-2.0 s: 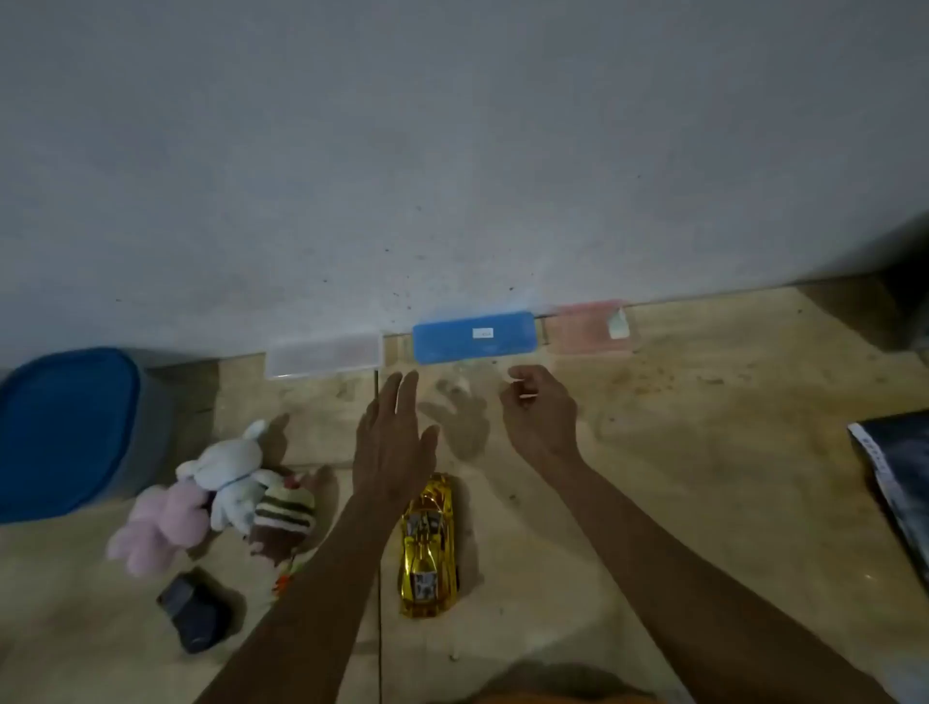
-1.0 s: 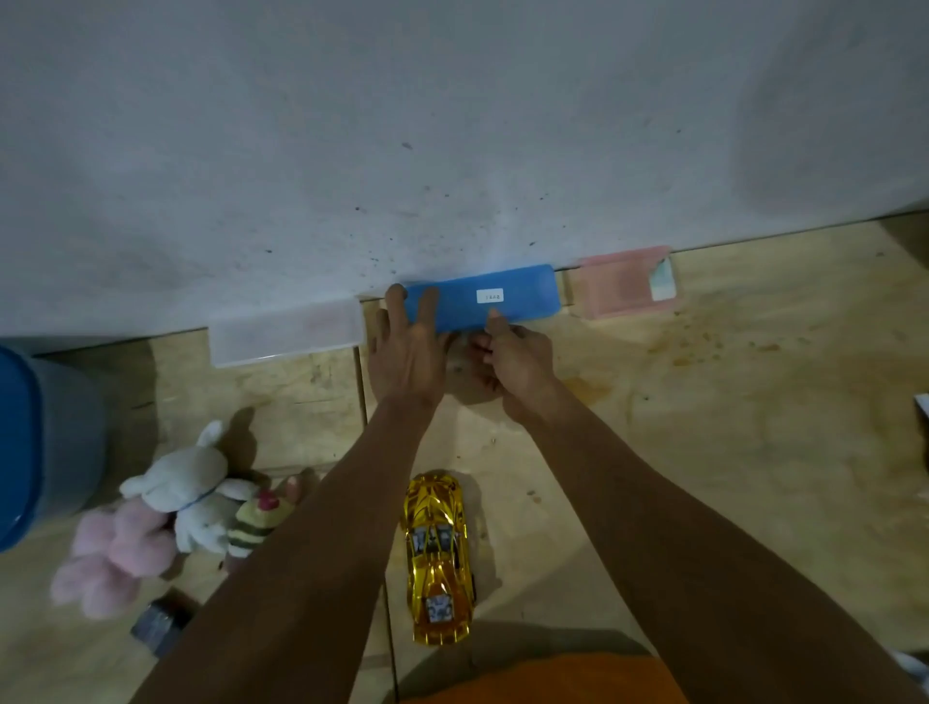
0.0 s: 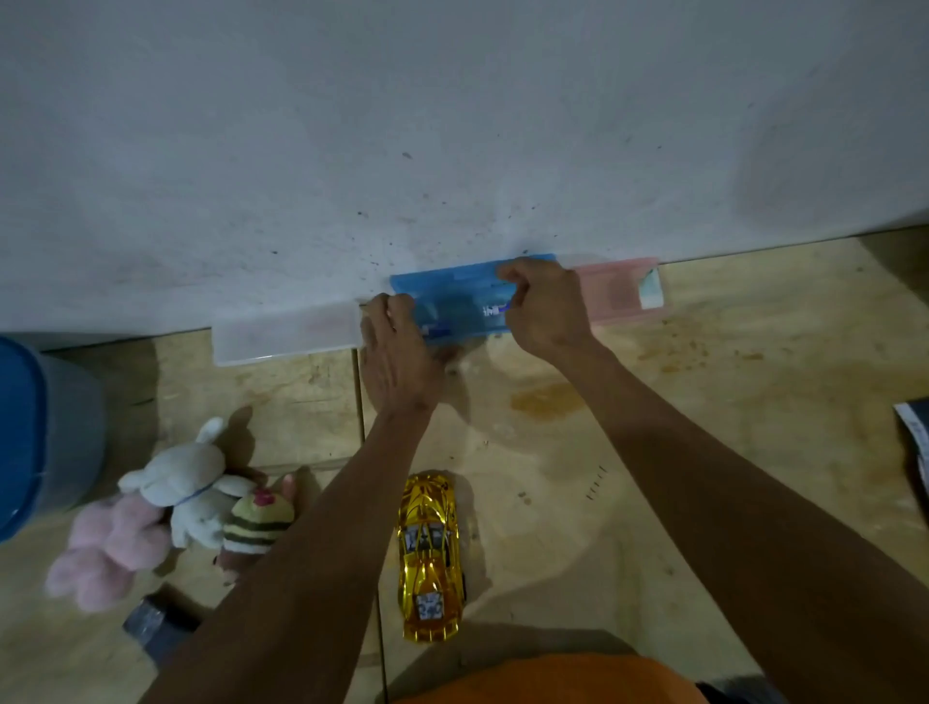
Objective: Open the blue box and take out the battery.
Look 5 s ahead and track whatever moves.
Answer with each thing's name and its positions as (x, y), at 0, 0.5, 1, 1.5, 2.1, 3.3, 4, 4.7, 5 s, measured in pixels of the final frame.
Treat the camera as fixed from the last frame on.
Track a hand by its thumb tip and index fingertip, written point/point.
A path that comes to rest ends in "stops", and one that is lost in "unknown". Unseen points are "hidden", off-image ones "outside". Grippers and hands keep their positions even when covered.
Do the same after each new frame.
bunch of new blue batteries: (467, 319) (467, 319) (467, 319) (466, 323) (425, 332) (477, 362) (494, 367) stops
left hand: (458, 352)/(407, 304) (441, 343)/(405, 294) (438, 346)/(404, 295) (435, 342)/(403, 292) (427, 339)/(406, 294) (441, 346)/(402, 294) (436, 344)/(404, 296) (434, 345)/(412, 296) (447, 331)/(424, 305)
right hand: (519, 307)/(501, 283) (508, 330)/(520, 295) (509, 331)/(515, 302) (511, 334)/(512, 288) (442, 338)/(447, 326) (480, 357)/(502, 367) (500, 336)/(520, 325) (514, 322)/(522, 303) (507, 327)/(517, 302)

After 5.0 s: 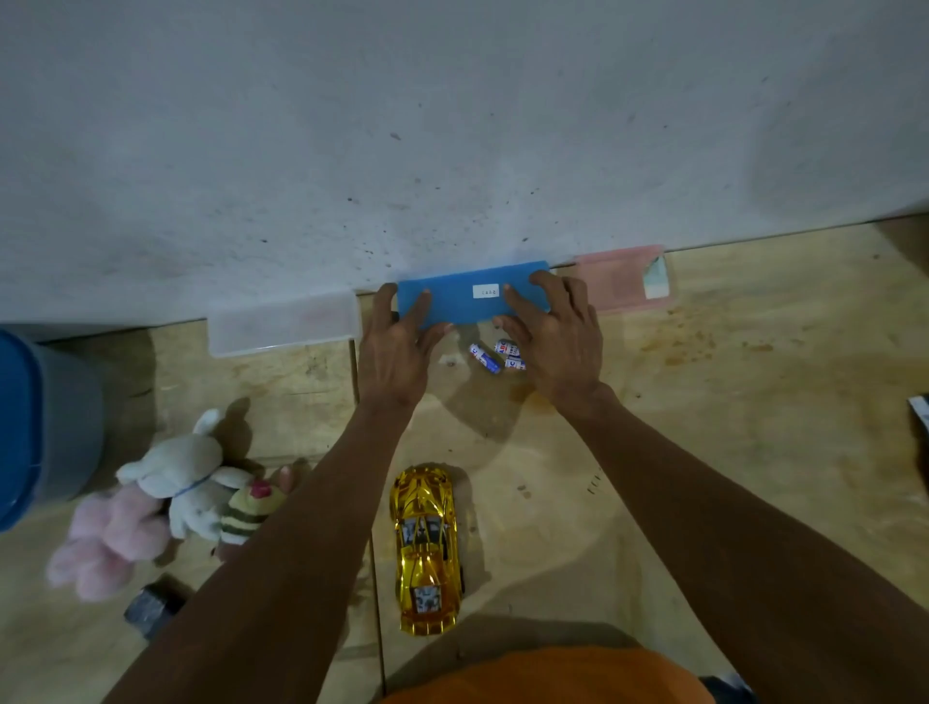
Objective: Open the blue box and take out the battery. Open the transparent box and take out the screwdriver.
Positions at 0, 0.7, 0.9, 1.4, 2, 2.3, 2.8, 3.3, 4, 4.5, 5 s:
gold toy car: (425, 549) (425, 549) (425, 549) (425, 549) (425, 549) (425, 549) (425, 549) (425, 549) (425, 549) (425, 549) (433, 518)
red and clear screwdriver: hidden hidden hidden hidden hidden (233, 335) (233, 335) (233, 352) (269, 348) (363, 449) (529, 572)
left hand: (444, 321)/(422, 295) (418, 355)/(406, 292) (399, 365)/(387, 311) (224, 370)/(217, 318) (229, 352)/(232, 309) (217, 340)/(198, 299) (241, 364)/(237, 353) (232, 375)/(235, 374) (229, 376)/(229, 353) (242, 388)/(224, 350) (467, 575)/(441, 507)
right hand: (507, 317)/(517, 292) (495, 346)/(504, 290) (478, 350)/(485, 311) (277, 351)/(288, 364) (279, 331)/(276, 352) (261, 310)/(257, 332) (275, 321)/(278, 305) (290, 349)/(281, 341) (305, 339)/(305, 332) (391, 406)/(395, 394) (521, 498)/(522, 478)

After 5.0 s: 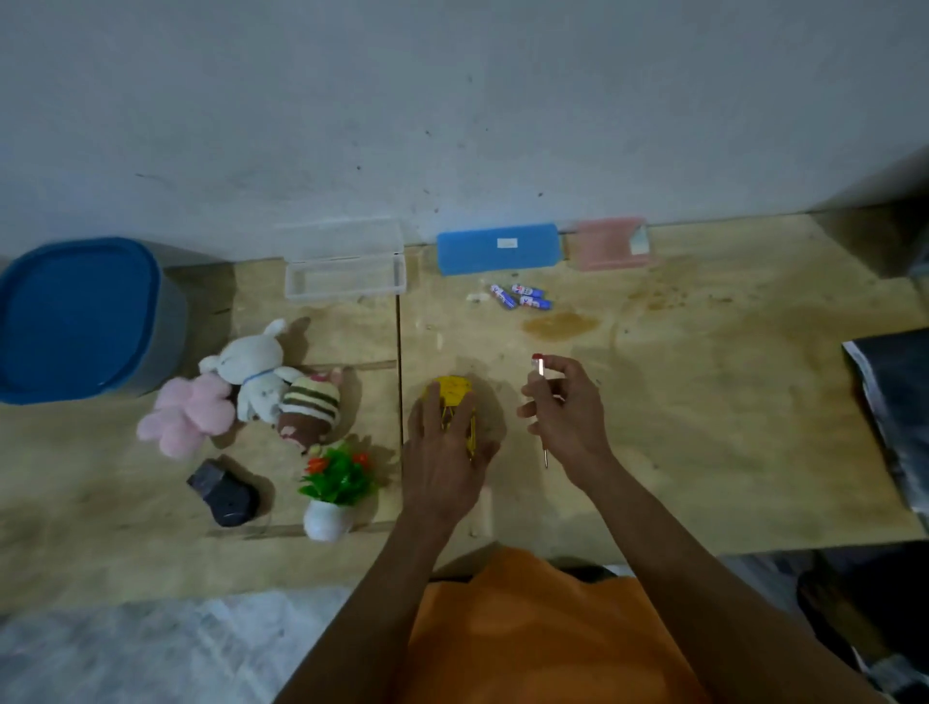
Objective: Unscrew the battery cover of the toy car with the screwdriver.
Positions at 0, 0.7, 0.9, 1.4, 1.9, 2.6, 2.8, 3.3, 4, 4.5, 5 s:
gold toy car: (456, 421) (495, 441) (525, 436) (538, 446) (545, 455) (591, 417) (596, 411) (595, 404) (593, 413) (593, 421) (598, 430)
red and clear screwdriver: (541, 404) (620, 395) (618, 369) (639, 369) (618, 353) (739, 314) (733, 309) (721, 301) (692, 302) (705, 317) (673, 310)
black battery cover: hidden hidden hidden (528, 432) (530, 428) (567, 399) (571, 395) (570, 389) (568, 395) (568, 401) (572, 408)
left hand: (487, 444)/(467, 393) (495, 426)/(484, 381) (570, 432)/(508, 370) (524, 440)/(511, 386) (538, 474)/(505, 366) (602, 453)/(537, 321) (607, 448)/(545, 317) (606, 442)/(544, 311) (606, 448)/(544, 313) (607, 461)/(542, 320) (613, 475)/(548, 326)
right hand: (534, 371)/(535, 359) (596, 354)/(583, 348) (598, 336)/(582, 331) (609, 343)/(596, 337) (593, 318)/(609, 291) (672, 295)/(752, 192) (664, 292)/(743, 190) (655, 288)/(730, 187) (629, 294)/(685, 188) (630, 299)/(696, 200) (604, 307)/(661, 192)

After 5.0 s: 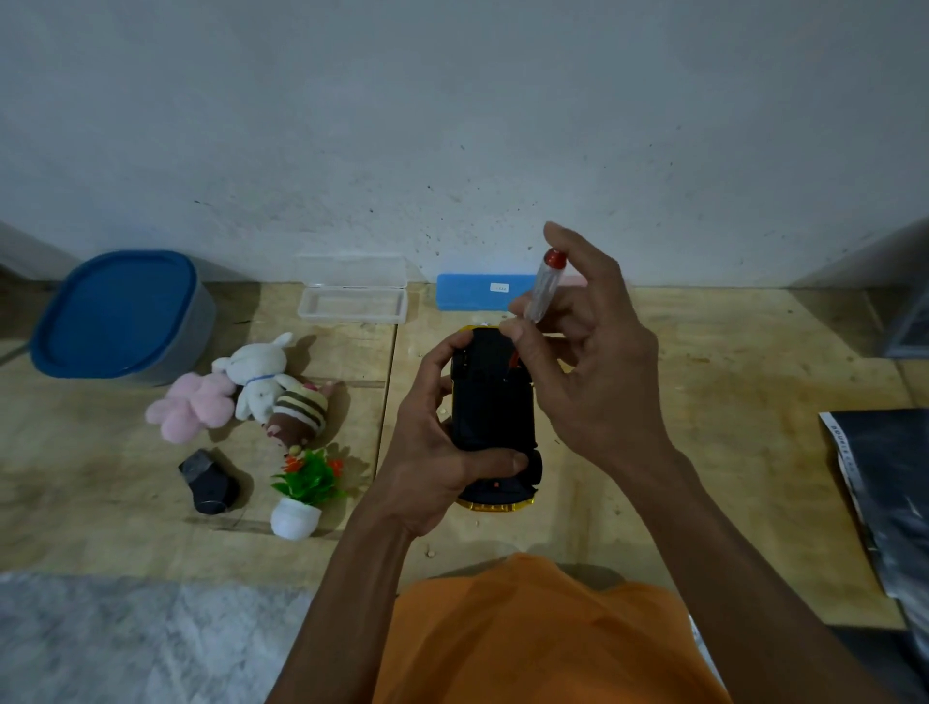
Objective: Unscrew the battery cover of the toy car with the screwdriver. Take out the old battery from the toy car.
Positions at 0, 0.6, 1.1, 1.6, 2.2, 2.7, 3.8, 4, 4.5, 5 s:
gold toy car: (495, 418) (484, 423) (479, 445) (421, 460) (354, 421) (364, 411) (454, 452) (478, 435) (489, 433) (480, 439)
red and clear screwdriver: (534, 309) (510, 375) (504, 391) (466, 406) (487, 371) (482, 403) hidden hidden hidden hidden
black battery cover: (495, 411) (481, 418) (476, 438) (421, 449) (455, 397) (458, 427) hidden hidden hidden hidden
bunch of old blue batteries: hidden hidden hidden hidden (351, 416) (362, 405) (451, 447) (477, 431) (488, 428) (477, 434)
left hand: (524, 475)/(483, 339) (513, 474)/(471, 343) (512, 493)/(473, 365) (452, 509)/(410, 383) (380, 459)/(348, 362) (384, 446)/(353, 356) (482, 498)/(434, 383) (508, 484)/(459, 366) (521, 475)/(468, 361) (510, 487)/(464, 366)
right hand: (515, 319)/(556, 230) (484, 384)/(472, 376) (476, 409)/(465, 393) (431, 418)/(431, 412) (468, 376)/(471, 386) (467, 410)/(474, 418) (493, 404)/(482, 406) (511, 413)/(497, 406) (516, 410)/(511, 401) (487, 394)/(492, 389)

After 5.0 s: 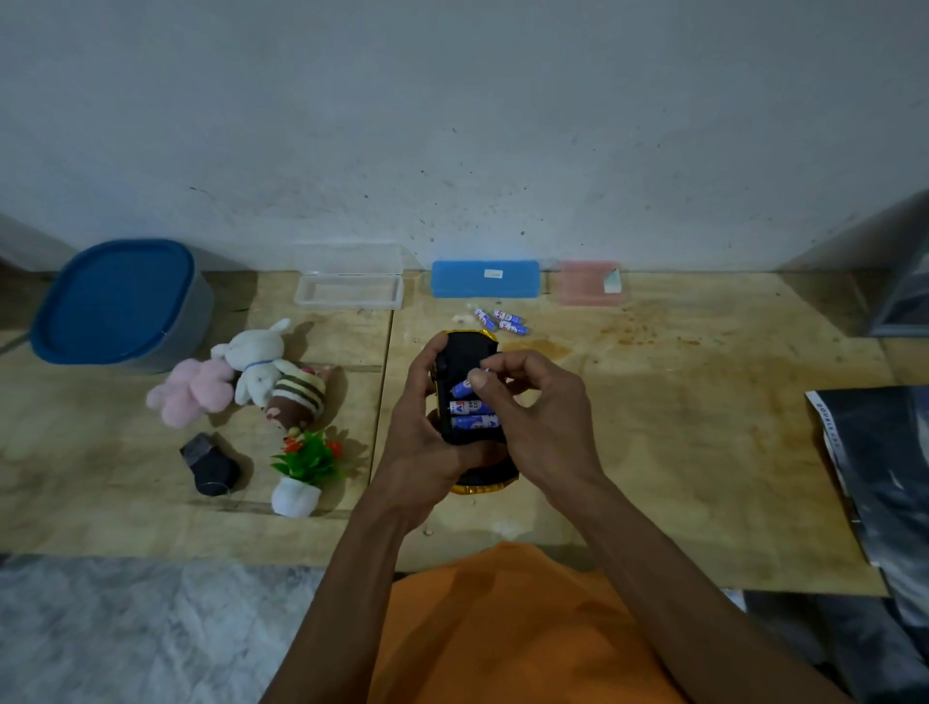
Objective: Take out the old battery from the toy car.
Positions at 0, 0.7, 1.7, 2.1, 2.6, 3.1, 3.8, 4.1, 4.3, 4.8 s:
gold toy car: (473, 411) (430, 394) (398, 373) (397, 370) (392, 375) (354, 386) (401, 412) (394, 415) stops
bunch of old blue batteries: (470, 405) hidden (402, 384) (402, 383) (420, 386) (476, 360) (511, 427) (531, 463) (530, 463) (550, 470)
left hand: (502, 456)/(457, 341) (449, 449)/(425, 325) (415, 425)/(379, 308) (418, 424)/(377, 305) (415, 423)/(374, 311) (379, 426)/(337, 333) (413, 454)/(395, 370) (401, 453)/(377, 370) (402, 458)/(377, 371) (393, 425)/(373, 368)
right hand: (480, 366)/(484, 362) (410, 383)/(411, 377) (429, 359)/(411, 365) (425, 376)/(405, 377) (416, 367)/(411, 369) (467, 316)/(455, 331) (498, 376)/(490, 391) (512, 416)/(505, 424) (514, 413)/(507, 422) (538, 387)/(533, 406)

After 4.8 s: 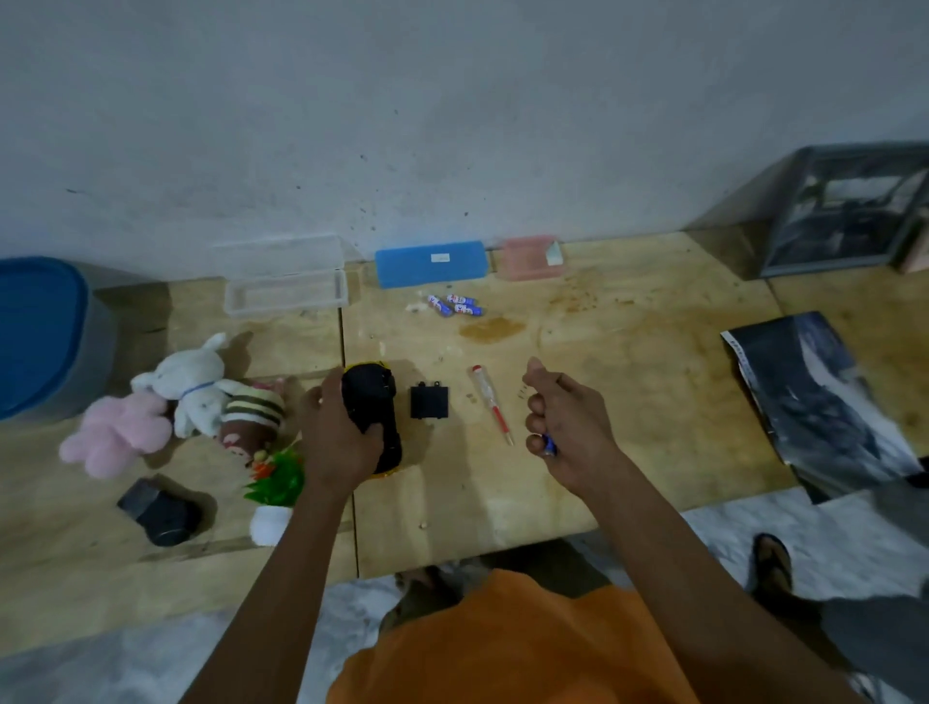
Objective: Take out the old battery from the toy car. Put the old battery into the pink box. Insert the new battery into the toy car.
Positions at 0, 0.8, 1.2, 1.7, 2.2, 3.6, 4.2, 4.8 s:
small pink plastic box: (530, 257) (530, 257) (531, 254) (546, 232) (543, 243) (537, 250) stops
gold toy car: (372, 417) (385, 387) (385, 387) (385, 387) (385, 387) (385, 387) (375, 397) (393, 404)
bunch of old blue batteries: (547, 441) (553, 322) (545, 312) (557, 247) (535, 249) (527, 257) stops
left hand: (374, 427)/(340, 372) (521, 278)/(505, 244) (526, 268)/(506, 242) (548, 234)/(525, 213) (523, 276)/(518, 211) (509, 291)/(517, 251) (402, 393)/(360, 362) (416, 399)/(360, 355)
right hand: (526, 365)/(523, 384) (544, 263)/(542, 278) (536, 270)/(538, 278) (552, 222)/(549, 217) (554, 247)/(547, 237) (552, 296)/(551, 249) (471, 323)/(469, 304) (435, 307)/(444, 303)

